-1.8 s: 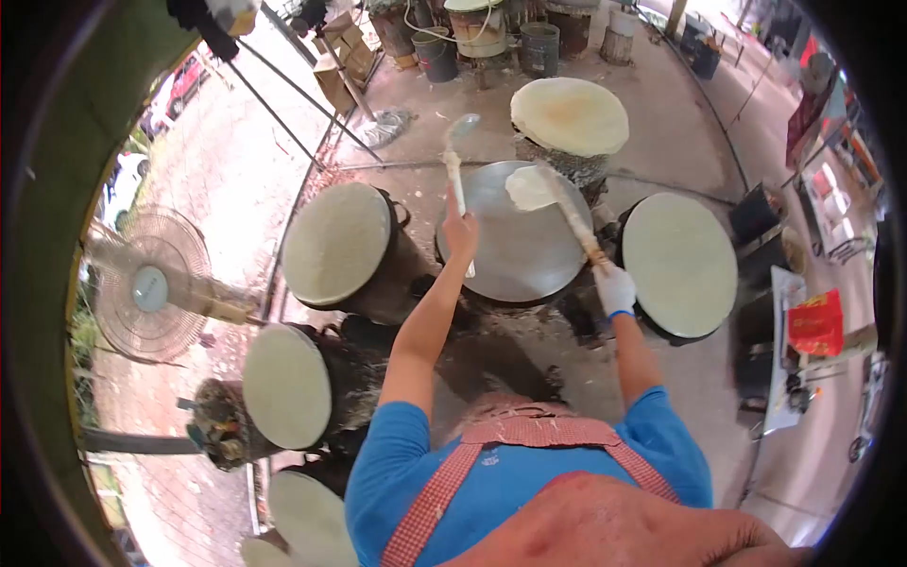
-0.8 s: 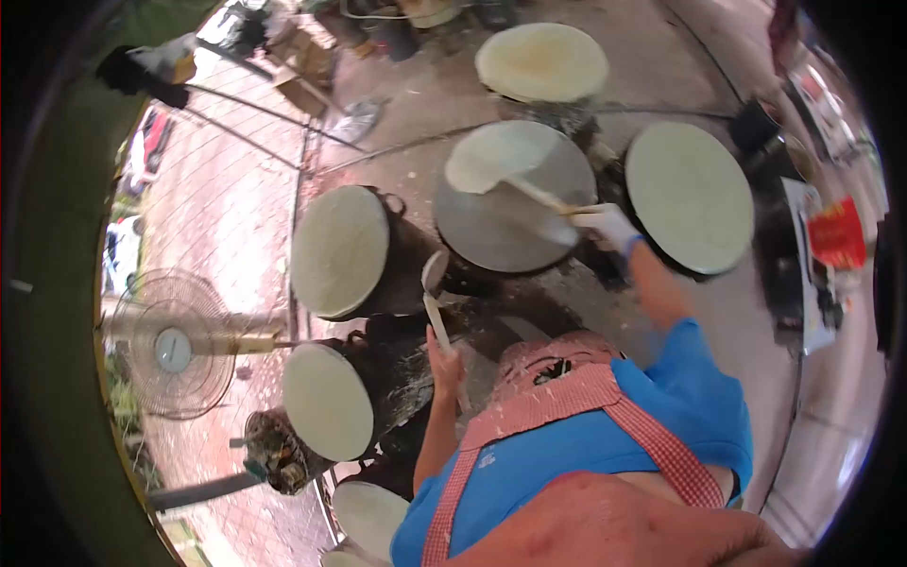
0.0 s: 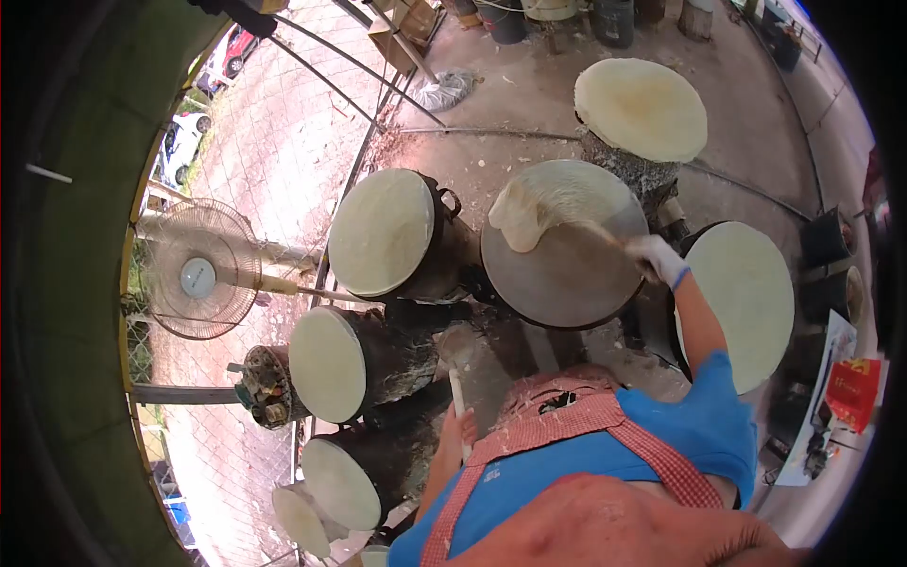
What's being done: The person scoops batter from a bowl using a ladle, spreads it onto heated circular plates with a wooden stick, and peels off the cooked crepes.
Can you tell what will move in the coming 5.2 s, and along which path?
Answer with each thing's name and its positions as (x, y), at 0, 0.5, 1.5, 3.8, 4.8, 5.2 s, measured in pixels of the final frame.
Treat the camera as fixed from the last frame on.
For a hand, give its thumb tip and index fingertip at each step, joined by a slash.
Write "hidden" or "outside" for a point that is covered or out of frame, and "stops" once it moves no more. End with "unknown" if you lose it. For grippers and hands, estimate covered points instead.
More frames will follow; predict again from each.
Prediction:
metal ladle with white handle: (456, 383) (454, 404) (433, 428) (462, 427) (452, 359) (508, 326)
long flat wooden spreading stick: (592, 230) (582, 216) (609, 324) (580, 284) (625, 268) (597, 341)
left hand: (471, 409)/(464, 398) (473, 424)/(464, 424) (437, 437)/(433, 447) (458, 443)/(467, 434) (454, 367)/(445, 381) (522, 332)/(515, 336)
right hand: (624, 248)/(624, 256) (607, 222)/(604, 227) (630, 408)/(636, 396) (606, 324)/(606, 315) (640, 327)/(646, 321) (606, 373)/(613, 358)

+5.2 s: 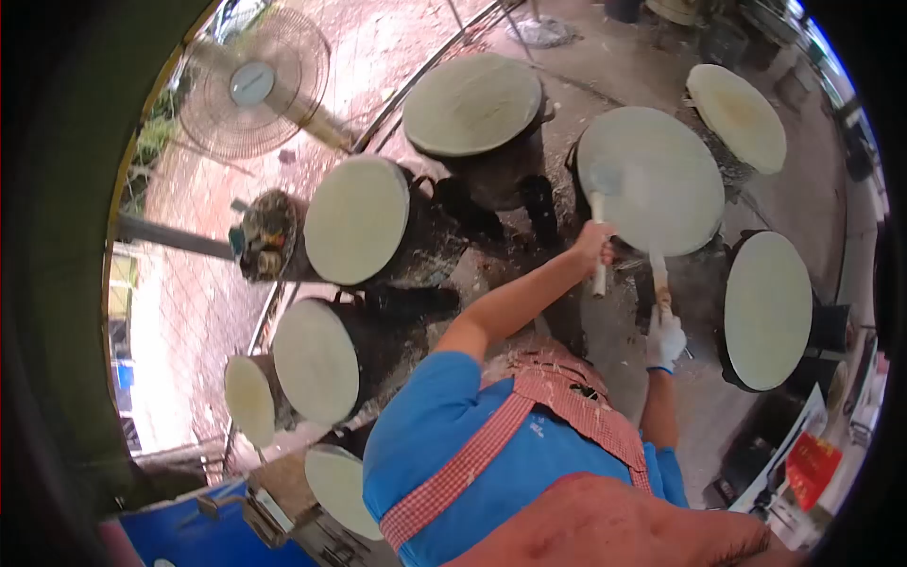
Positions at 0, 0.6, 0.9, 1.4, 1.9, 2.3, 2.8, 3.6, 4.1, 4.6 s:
metal ladle with white handle: (599, 220) (478, 269) (438, 327) (444, 472) (483, 513) (498, 531) (440, 525) (432, 528) (498, 552) outside
long flat wooden spreading stick: (660, 276) (534, 215) (471, 229) (382, 376) (397, 532) (377, 553) (304, 491) (224, 388) (435, 545) (449, 555)
thin round crepe: (340, 489) (340, 489) (340, 489) (340, 489) (340, 489) (341, 499) (241, 459) (251, 408) stops
left hand: (612, 230)/(602, 233) (478, 277)/(485, 273) (448, 333)/(453, 336) (453, 470)/(459, 474) (494, 510)/(505, 517) (508, 528)/(519, 534) (452, 525)/(442, 521) (440, 530)/(435, 522) (503, 546)/(502, 544) outside
right hand: (660, 311)/(669, 299) (584, 282)/(592, 263) (534, 253)/(537, 247) (418, 361)/(415, 347) (393, 491)/(382, 484) (358, 516)/(351, 511) (199, 445)/(202, 441) (251, 392)/(252, 378) (408, 529)/(401, 526) (441, 541)/(431, 532)

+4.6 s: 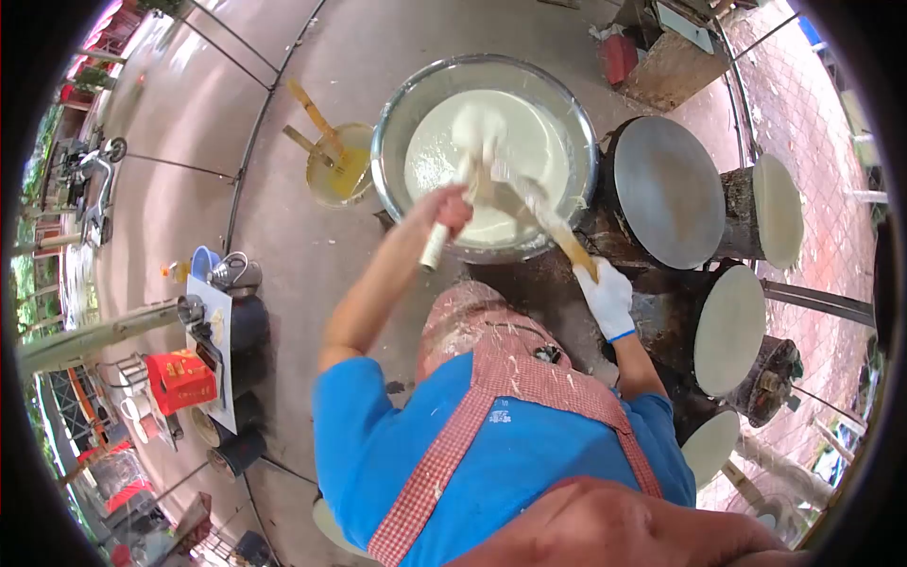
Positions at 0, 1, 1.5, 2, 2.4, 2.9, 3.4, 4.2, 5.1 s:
metal ladle with white handle: (461, 181) (422, 170) (529, 206) (692, 194) (685, 170) (612, 166) (585, 185) (554, 220) (515, 264)
long flat wooden spreading stick: (546, 220) (534, 187) (585, 254) (727, 281) (736, 248) (710, 200) (697, 227) (701, 197) (681, 212)
left hand: (463, 186)/(460, 196) (425, 196)/(425, 185) (517, 212)/(530, 228) (683, 214)/(682, 206) (667, 182)/(683, 159) (601, 183)/(614, 153) (562, 206)/(578, 174) (553, 265)/(545, 237) (523, 298)/(513, 291)
right hand: (576, 265)/(590, 260) (580, 277)/(585, 273) (606, 321)/(605, 320) (702, 348)/(713, 342) (706, 291)/(706, 285) (700, 239)/(700, 238) (684, 258)/(682, 254) (710, 249)/(705, 256) (706, 260)/(698, 259)

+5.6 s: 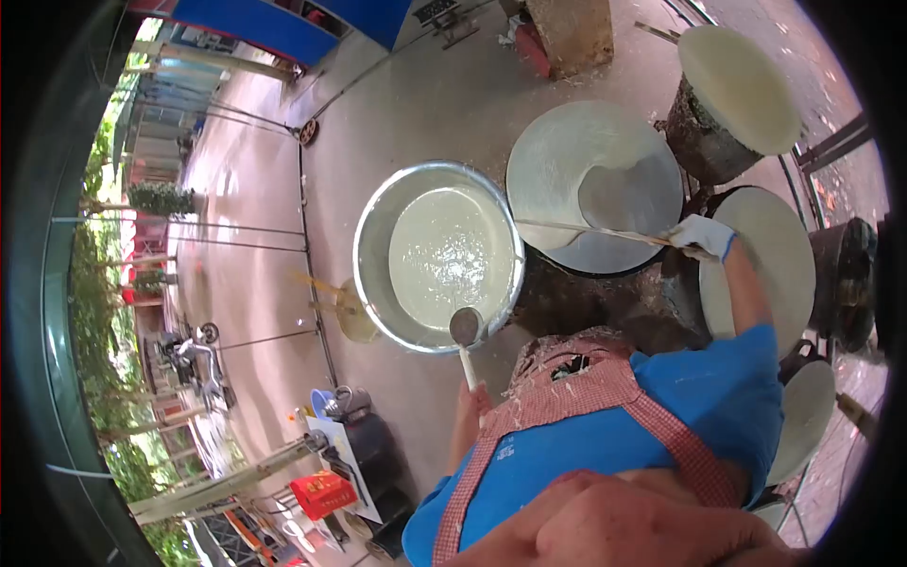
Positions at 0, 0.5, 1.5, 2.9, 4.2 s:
metal ladle with white handle: (468, 366) (450, 375) (424, 396) (477, 369) (524, 251)
long flat wooden spreading stick: (595, 231) (659, 280) (632, 273) (643, 215) (655, 247)
left hand: (483, 386)/(479, 383) (461, 393)/(457, 390) (425, 424)/(433, 404) (475, 394)/(467, 405) (538, 257)/(529, 270)
right hand: (670, 237)/(664, 239) (718, 324)/(712, 314) (633, 325)/(641, 318) (649, 259)/(642, 259) (660, 319)/(666, 319)

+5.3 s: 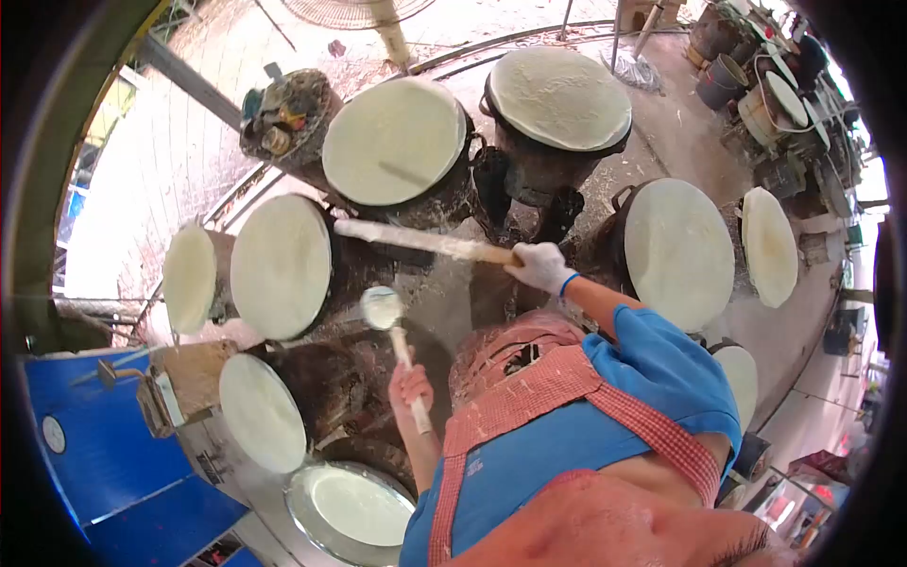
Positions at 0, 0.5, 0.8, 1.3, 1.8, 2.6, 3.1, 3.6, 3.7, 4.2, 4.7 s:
metal ladle with white handle: (400, 347) (437, 255) (445, 232) (552, 232) (575, 238) (418, 465) (401, 513) outside outside outside (341, 363)
long flat wooden spreading stick: (429, 242) (500, 117) (608, 163) (738, 253) (798, 317) (391, 273) (361, 523) (315, 541) (284, 561) (300, 517) (424, 327)
thin round crepe: (560, 99) (562, 94) (583, 58) (782, 165) (768, 246) stops
left hand: (399, 364)/(409, 348) (431, 267)/(448, 258) (434, 245)/(448, 242) (535, 239)/(556, 240) (561, 244)/(581, 246) (434, 473)/(432, 462) (409, 512)/(413, 510) outside outside outside (338, 373)/(349, 374)
right hand: (508, 268)/(521, 258) (555, 130)/(558, 124) (623, 46)/(627, 46) (803, 216)/(802, 214) (771, 296)/(764, 299) (466, 269)/(467, 257) (348, 505)/(343, 495) (334, 523)/(323, 510) (300, 536)/(285, 524) (327, 497)/(330, 486) (488, 336)/(497, 326)

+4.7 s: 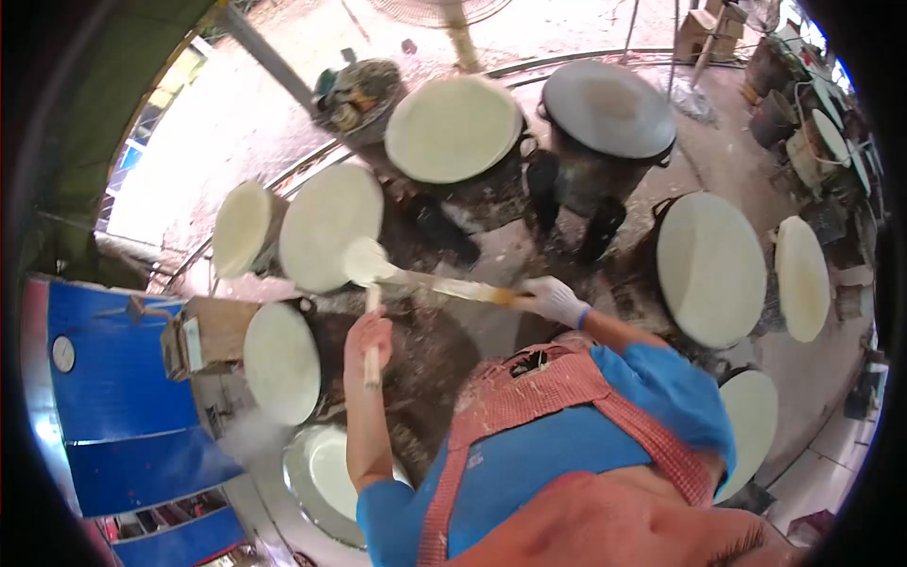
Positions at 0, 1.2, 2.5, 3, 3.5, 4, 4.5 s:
metal ladle with white handle: (373, 302) (574, 31) (488, 130) (485, 144) (478, 151) (463, 167) (432, 185)
long flat wooden spreading stick: (456, 288) (656, 113) (631, 99) (626, 80) (596, 76) (584, 93) (600, 174)
left hand: (368, 312)/(377, 313) (569, 54)/(569, 28) (494, 147)/(487, 139) (495, 164)/(486, 159) (487, 169)/(482, 164) (469, 182)/(465, 178) (433, 201)/(435, 192)
right hand: (516, 304)/(525, 300) (644, 141)/(645, 142) (658, 126)/(653, 130) (653, 105)/(648, 111) (639, 99)/(635, 104) (638, 108)/(635, 114) (599, 208)/(605, 204)

